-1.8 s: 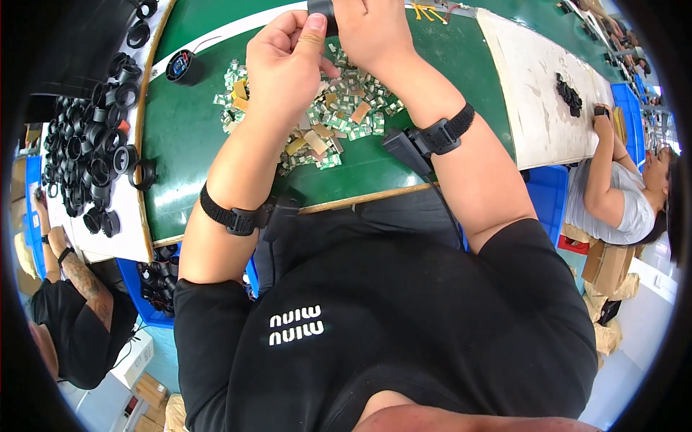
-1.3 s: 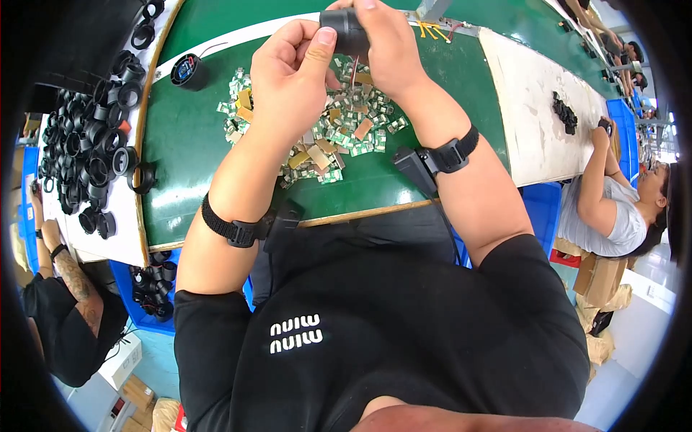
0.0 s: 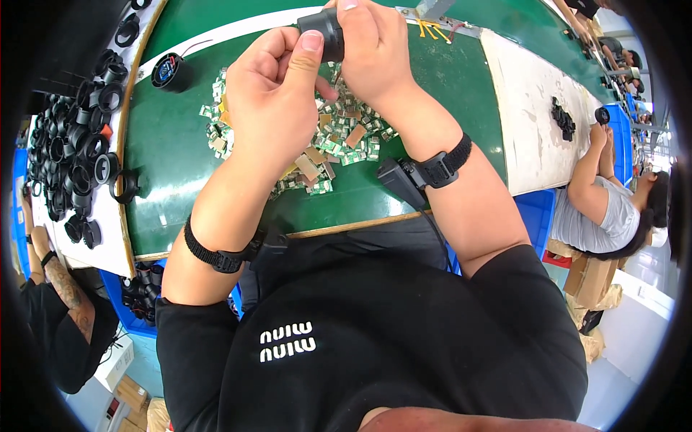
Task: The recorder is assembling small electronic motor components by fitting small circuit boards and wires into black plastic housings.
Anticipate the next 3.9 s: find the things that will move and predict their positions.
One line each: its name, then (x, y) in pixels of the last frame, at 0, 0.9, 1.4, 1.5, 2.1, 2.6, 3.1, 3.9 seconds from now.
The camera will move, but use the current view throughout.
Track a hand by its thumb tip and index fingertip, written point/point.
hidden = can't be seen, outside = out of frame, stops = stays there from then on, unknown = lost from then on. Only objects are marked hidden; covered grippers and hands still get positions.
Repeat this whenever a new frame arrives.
black motor with white impeller and red-white wires: (309, 35) (410, 88) (310, 9) (319, 12) (318, 25) outside outside outside
black plastic impeller shroud ring: (334, 33) (442, 89) (342, 7) (349, 8) (342, 25) (405, 3) (401, 6) hidden
left hand: (319, 35)/(322, 53) (420, 104)/(405, 102) (322, 31)/(312, 25) (327, 35)/(320, 27) (308, 20)/(316, 35) (320, 42)/(333, 35) (321, 57)/(351, 48) (199, 49)/(155, 20)
right hand: outside/(340, 30) outside/(355, 16) outside outside outside/(332, 15) outside/(391, 0) outside/(376, 0) outside

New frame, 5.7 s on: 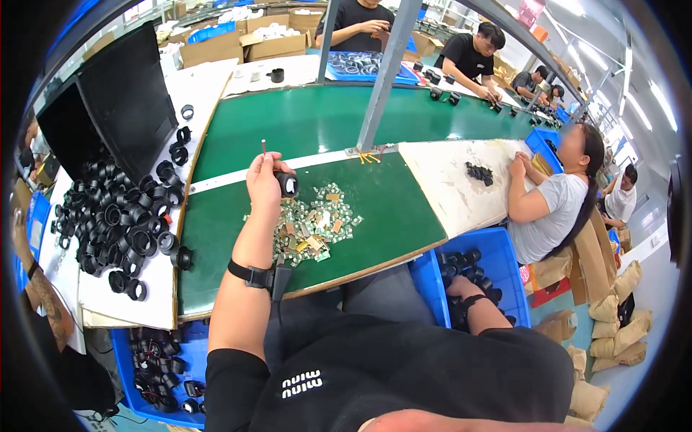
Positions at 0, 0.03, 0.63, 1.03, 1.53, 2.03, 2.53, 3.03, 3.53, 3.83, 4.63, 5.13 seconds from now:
black motor with white impeller and red-white wires: hidden hidden hidden hidden hidden hidden hidden hidden (338, 84) (334, 102) (322, 166) (330, 165)
black plastic impeller shroud ring: hidden hidden hidden hidden hidden hidden hidden hidden (323, 88) (320, 94) (328, 140) (339, 141)
black motor with blue board and red wire: (287, 185) (286, 185) (288, 177) (293, 170) (299, 173) hidden hidden hidden hidden hidden hidden hidden
black cylindrical vented housing: hidden hidden (346, 156) (311, 174) (306, 178) (291, 181) (297, 198) (300, 199) hidden hidden hidden (306, 202)
left hand: (267, 153)/(279, 155) (266, 155)/(278, 157) (268, 155)/(275, 152) (275, 161)/(283, 148) (289, 181)/(300, 138) (266, 150)/(270, 145) (282, 160)/(285, 161) (292, 164)/(293, 164) (300, 160)/(297, 163) (295, 161)/(291, 164) (310, 166)/(308, 162) (303, 161)/(305, 160)
right hand: (444, 294)/(452, 287) (446, 294)/(453, 288) (343, 176)/(336, 140) (304, 189)/(306, 163) (303, 201)/(301, 164) (325, 175)/(322, 172) (327, 199)/(326, 194) (325, 189)/(323, 186) (321, 97)/(349, 74) (321, 96)/(338, 81) (328, 141)/(319, 143) (334, 139)/(328, 145)

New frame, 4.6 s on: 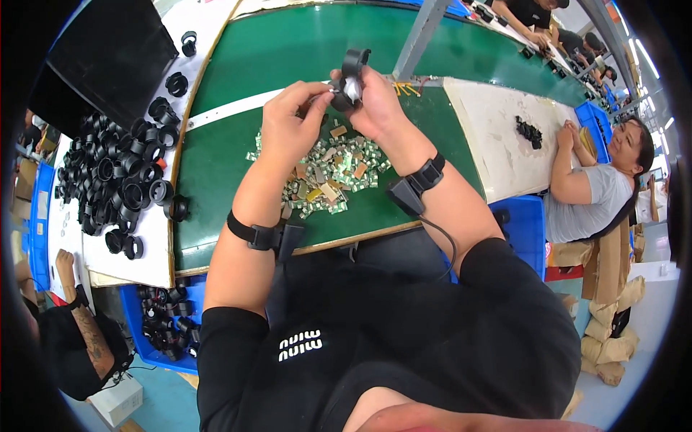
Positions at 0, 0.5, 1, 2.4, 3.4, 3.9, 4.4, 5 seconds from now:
black motor with white impeller and red-white wires: (345, 95) (355, 94) (357, 93) (319, 75) (321, 75) (319, 75) (291, 63) (282, 59)
black plastic impeller shroud ring: (355, 63) (368, 65) (369, 64) (347, 53) (347, 62) (355, 60) (325, 123) (345, 87)
black cylindrical vented housing: hidden (320, 140) (325, 144) (316, 134) (317, 140) (320, 138) (302, 127) (295, 124)
left hand: (329, 96)/(326, 90) (318, 89)/(321, 87) (330, 95)/(330, 89) (332, 95)/(310, 64) (335, 93)/(308, 60) (330, 97)/(310, 58) (303, 74)/(280, 55) (294, 70)/(272, 55)
right hand: (354, 64)/(342, 66) (363, 63)/(354, 69) (364, 63)/(355, 68) (354, 56)/(345, 53) (351, 70)/(347, 43) (363, 67)/(363, 29) (341, 80)/(336, 71) (326, 95)/(343, 71)

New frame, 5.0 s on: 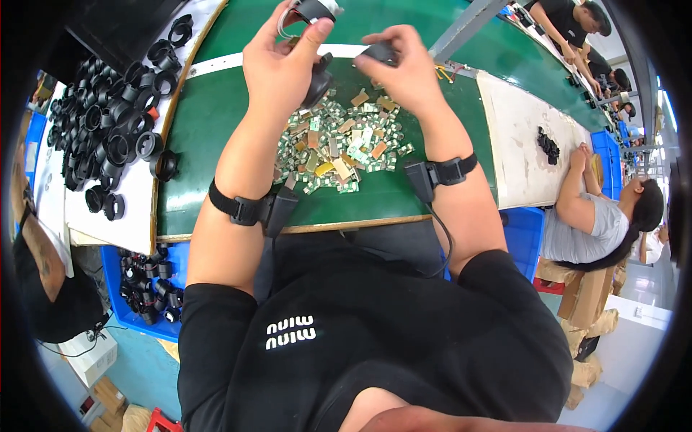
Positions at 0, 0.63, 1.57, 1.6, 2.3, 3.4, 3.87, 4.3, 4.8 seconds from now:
black motor with white impeller and red-white wires: (316, 9) (366, 43) (358, 35) (358, 35) (357, 37) (359, 41) (384, 72) (363, 54) (347, 41)
black plastic impeller shroud ring: (379, 55) (393, 28) (389, 31) (389, 31) (385, 35) (387, 40) (406, 77) (385, 56) (366, 42)
black cylindrical vented housing: (317, 84) (349, 113) (350, 103) (349, 103) (343, 102) (340, 120) (339, 132) (328, 115) (319, 102)
left hand: (328, 24)/(304, 3) (376, 67)/(357, 25) (364, 61)/(346, 10) (364, 61)/(346, 10) (355, 62)/(343, 9) (375, 67)/(359, 20) (387, 99)/(388, 56) (366, 56)/(353, 45) (348, 44)/(334, 36)
right hand: (356, 59)/(380, 38) (406, 34)/(403, 1) (390, 48)/(393, 9) (389, 49)/(392, 9) (381, 54)/(387, 15) (438, 21)/(379, 19) (407, 25)/(357, 51) (397, 27)/(364, 52) (524, 222)/(523, 230)

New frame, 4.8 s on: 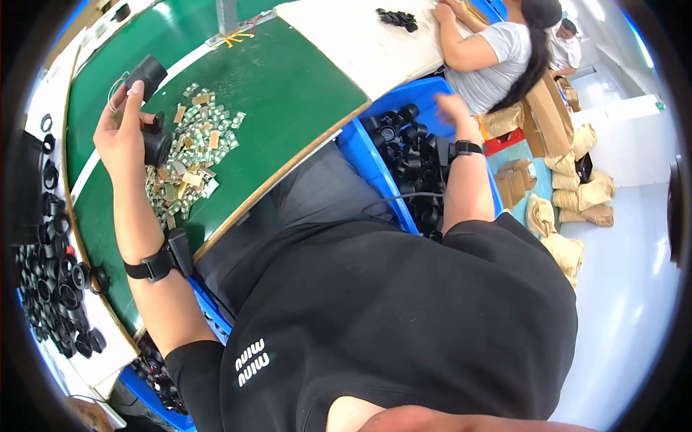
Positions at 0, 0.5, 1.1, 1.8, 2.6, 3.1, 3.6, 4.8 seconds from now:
black motor with white impeller and red-white wires: (141, 83) (157, 66) (150, 77) (154, 79) (149, 80) hidden hidden hidden
black plastic impeller shroud ring: (152, 71) (171, 56) (167, 62) hidden hidden hidden hidden hidden
black cylindrical vented housing: (155, 144) (190, 121) (205, 133) (211, 146) (190, 116) (178, 98) (180, 124) (206, 148)
black cylindrical vented housing: hidden hidden outside (106, 74) (127, 75) (176, 32) (159, 31) (159, 31)
left hand: (138, 87)/(133, 88) (155, 67)/(151, 65) (150, 83)/(148, 63) (167, 92)/(145, 60) (157, 97)/(112, 71) (100, 93)/(111, 82) (103, 99)/(110, 97) (160, 95)/(162, 96)
right hand: (431, 100)/(436, 107) (410, 149)/(395, 129) outside (175, 86)/(159, 43) (154, 87)/(159, 54) (182, 22)/(204, 19) (203, 107)/(200, 101) (165, 82)/(170, 85)

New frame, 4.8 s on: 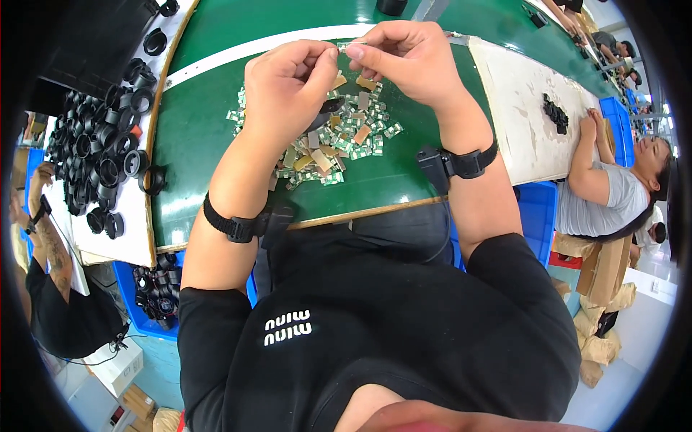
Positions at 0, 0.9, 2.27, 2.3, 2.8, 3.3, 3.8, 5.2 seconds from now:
black cylindrical vented housing: (323, 112) (312, 87) (403, 3) stops
small green circuit board: (345, 48) (294, 8) outside stops
black motor with red wire: hidden hidden hidden hidden (192, 267) (224, 60) (290, 35) (290, 47)
black cylindrical vented housing: hidden hidden hidden hidden (518, 214) (380, 7) (315, 34) (315, 45)
left hand: (334, 56)/(333, 56) (270, 28)/(294, 30) (205, 244)/(185, 252) (202, 239)/(181, 247) (186, 257)/(189, 258) (203, 61)/(223, 23) (269, 27)/(284, 10) (252, 37)/(306, 5)
right hand: (351, 50)/(352, 55) (326, 51)/(303, 42) (497, 202)/(500, 203) (495, 204)/(497, 205) (513, 200)/(524, 218) outside (332, 30)/(315, 30) (322, 49)/(304, 44)

